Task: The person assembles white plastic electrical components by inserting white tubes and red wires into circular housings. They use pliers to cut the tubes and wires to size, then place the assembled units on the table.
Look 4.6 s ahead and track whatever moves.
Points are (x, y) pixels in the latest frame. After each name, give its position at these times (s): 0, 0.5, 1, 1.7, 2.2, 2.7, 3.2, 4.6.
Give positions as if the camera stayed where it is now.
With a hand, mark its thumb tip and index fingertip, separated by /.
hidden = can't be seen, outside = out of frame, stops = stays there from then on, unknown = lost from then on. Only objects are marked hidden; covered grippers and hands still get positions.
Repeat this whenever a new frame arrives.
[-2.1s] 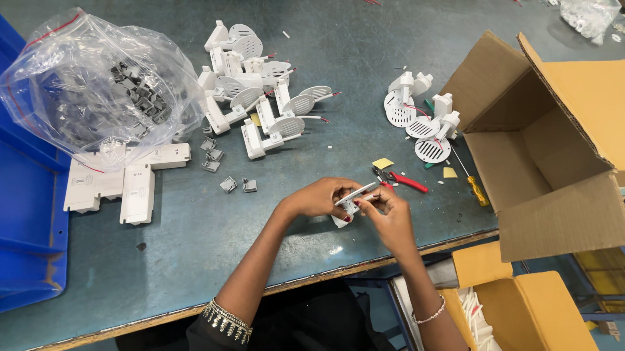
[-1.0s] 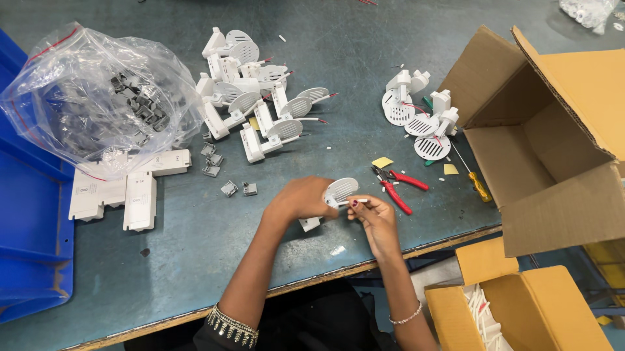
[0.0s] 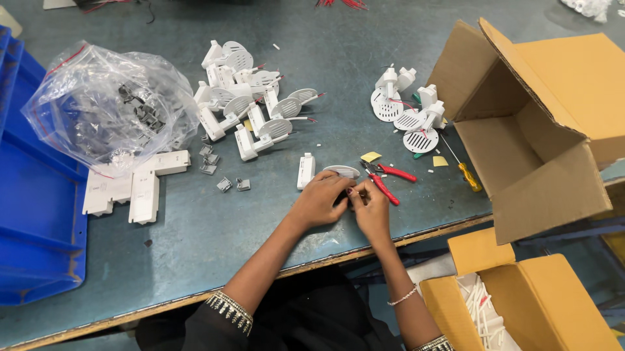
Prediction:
white slotted housing with wires: (320, 173) (320, 173) (313, 170) (310, 167) (303, 166) stops
red-handled cutting pliers: (385, 177) (385, 177) (385, 177) (399, 183) (364, 193) (360, 188) (356, 190) (352, 192)
short white tube: (352, 194) (356, 194) (350, 190) (344, 184) (336, 174) stops
left hand: (346, 201)/(353, 187) (346, 200)/(352, 191) (347, 195)/(346, 192) (347, 187)/(346, 183) (338, 175)/(340, 178) stops
right hand: (350, 189)/(353, 194) (364, 198)/(364, 196) (384, 199)/(404, 166) (394, 193)/(389, 182) (364, 210)/(356, 202) (362, 205)/(354, 198) (356, 205)/(352, 194) (348, 195)/(357, 207)

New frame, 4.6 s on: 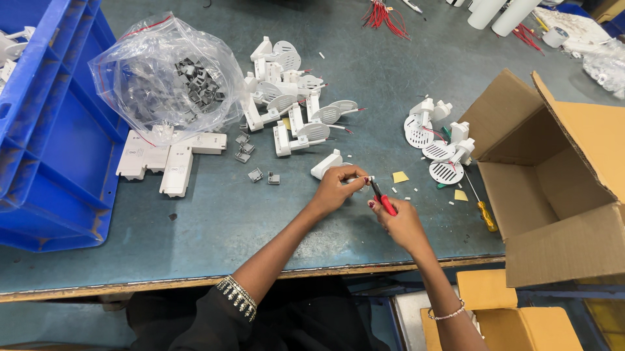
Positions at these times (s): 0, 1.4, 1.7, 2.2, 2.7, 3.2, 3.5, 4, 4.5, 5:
white slotted housing with wires: (331, 166) (336, 168) (348, 170) (354, 170) (356, 170) (356, 171) (357, 173) stops
red-handled cutting pliers: (383, 200) (421, 191) stops
short white tube: (361, 179) (377, 188) (372, 187) (374, 161) (372, 169) (367, 174) (369, 177) (370, 175) (370, 177) (369, 184)
left hand: (365, 180)/(367, 182) (367, 185)/(374, 180) (354, 171)/(356, 167) (347, 167)/(350, 165) (348, 166)/(352, 162) (347, 168)/(350, 165) (349, 169)/(352, 167) (350, 170)/(354, 167) stops
right hand: (371, 203)/(376, 217) (410, 194)/(428, 186) (386, 198)/(379, 193) (369, 166)/(365, 162) (371, 172)/(366, 167) (369, 180)/(365, 173) (362, 178)/(361, 180) (368, 176)/(365, 180) (368, 183)/(361, 178) (367, 189)/(366, 181)

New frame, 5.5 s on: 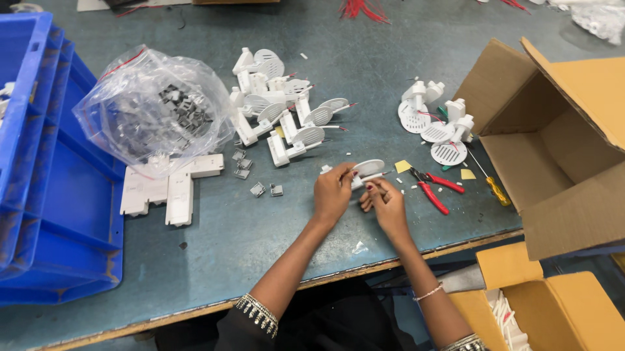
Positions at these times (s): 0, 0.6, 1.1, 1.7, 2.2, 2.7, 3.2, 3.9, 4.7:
white slotted housing with wires: (359, 173) (325, 153) (305, 174) stops
white slotted housing with wires: (452, 145) (452, 145) (452, 145) (456, 136) (395, 212) (389, 199) (376, 199) (386, 196) (386, 196)
short white tube: (371, 177) (334, 157) hidden hidden hidden hidden hidden hidden hidden
left hand: (353, 171)/(354, 164) (315, 154)/(323, 143) (334, 153)/(336, 141) (347, 166)/(349, 163) (372, 222)/(392, 195) (369, 201)/(370, 198) (359, 188)/(355, 190) (368, 185)/(370, 188) (371, 187)/(370, 189)
right hand: (370, 185)/(364, 183) (369, 189)/(362, 194) (462, 193)/(464, 185) (471, 142)/(478, 128) (395, 208)/(392, 197) (498, 244)/(487, 243) (505, 311)/(507, 317) (504, 316)/(505, 314) (508, 296)/(508, 296)

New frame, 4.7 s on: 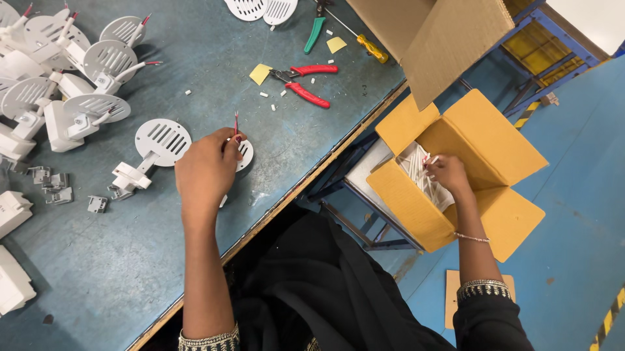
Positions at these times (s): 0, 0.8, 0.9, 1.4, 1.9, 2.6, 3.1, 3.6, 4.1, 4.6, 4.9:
white slotted housing with wires: (239, 157) (235, 165) (237, 166) (238, 169) (240, 169) (241, 170) (241, 172) (240, 178) (227, 172) (215, 187) (230, 204)
long white tube: (432, 161) (308, 121) (288, 112) (281, 99) (278, 104) (277, 105) (272, 110) (266, 133) (233, 127) (246, 151) (260, 164)
left hand: (235, 139)/(239, 139) (234, 142)/(233, 138) (235, 143)/(235, 138) (243, 151)/(245, 144) (248, 153)/(249, 149) (248, 157)/(250, 150) (248, 158)/(248, 151) (238, 155)/(231, 133) (222, 162)/(204, 138) (248, 194)/(233, 167) (260, 201)/(237, 175)
right hand: (428, 165)/(427, 165) (300, 127)/(299, 124) (279, 115)/(277, 112) (264, 115)/(265, 114) (260, 118)/(263, 120) (259, 116)/(265, 120) (254, 137)/(251, 134) (253, 154)/(248, 148) (225, 154)/(217, 151) (233, 174)/(226, 174) (247, 192)/(246, 185)

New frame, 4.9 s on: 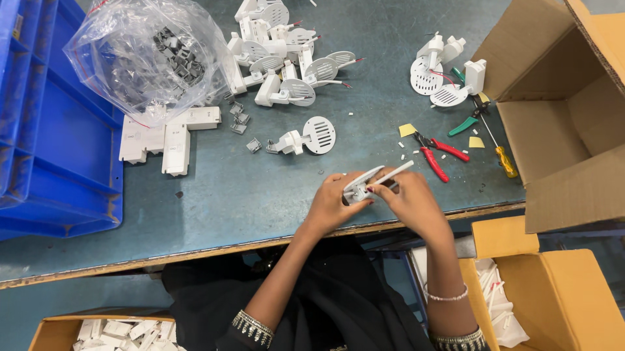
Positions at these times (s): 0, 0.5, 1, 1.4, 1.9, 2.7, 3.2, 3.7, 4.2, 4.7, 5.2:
white slotted housing with wires: (309, 137) (309, 137) (309, 137) (309, 137) (309, 137) (309, 137) (309, 137) (309, 137) (325, 106) (302, 61) (300, 79)
white slotted housing with wires: (358, 188) (358, 189) (358, 190) (358, 190) (359, 190) (359, 190) (359, 190) (327, 177) (317, 119) (296, 82) (314, 99)
long white tube: (393, 174) (395, 192) (384, 168) (382, 182) (377, 179) (377, 186) (378, 181) (343, 182) (333, 126) (324, 93) hidden
left hand: (371, 202)/(367, 174) (371, 202)/(369, 175) (372, 204)/(371, 179) (371, 203)/(371, 177) (374, 203)/(370, 178) (373, 202)/(370, 177) (373, 203)/(370, 177) (316, 189)/(322, 170) (314, 123)/(323, 109) (313, 91)/(314, 71) (439, 67)/(440, 26)
right hand: (371, 188)/(371, 183) (369, 193)/(373, 188) (372, 186)/(378, 184) (369, 195)/(371, 184) (367, 185)/(377, 190) (368, 194)/(373, 187) (372, 186)/(374, 187) (385, 175)/(375, 179) (396, 169)/(380, 178) stops

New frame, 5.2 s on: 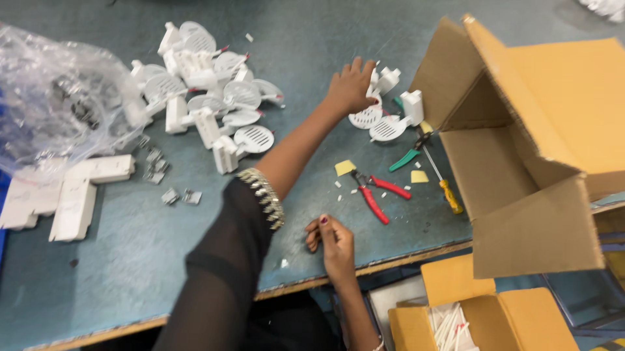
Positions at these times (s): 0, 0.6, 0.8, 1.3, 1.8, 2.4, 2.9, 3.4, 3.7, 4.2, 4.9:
white slotted housing with wires: (397, 121) (397, 121) (398, 132) (404, 143) (401, 136) (399, 122) (400, 98) (311, 152) (200, 174) (91, 208) (121, 194)
white slotted housing with wires: (365, 110) (365, 110) (359, 113) (358, 115) (357, 114) (355, 113) (350, 130) (291, 226) (224, 258) (243, 238) (228, 226)
white slotted housing with wires: (387, 81) hidden hidden hidden hidden hidden (365, 122) (298, 177) (214, 207) (115, 249) (144, 237)
left hand: (375, 105)/(372, 65) (406, 128)/(421, 93) (420, 133)/(432, 98) (427, 131)/(426, 105) (417, 130)/(426, 109) (412, 110)/(417, 89) (404, 80)/(396, 59) (295, 149)/(270, 129) (179, 187)/(152, 180) (53, 232)/(52, 235) (258, 246)/(262, 228)
right hand: (325, 218)/(309, 232) (323, 217)/(307, 233) (321, 218)/(306, 233) (322, 218)/(308, 233) (323, 216)/(310, 233) (324, 215)/(309, 228) (325, 216)/(311, 230) (296, 236)/(304, 222) (261, 259)/(262, 253) (289, 235)/(290, 234) (340, 247)/(338, 240)

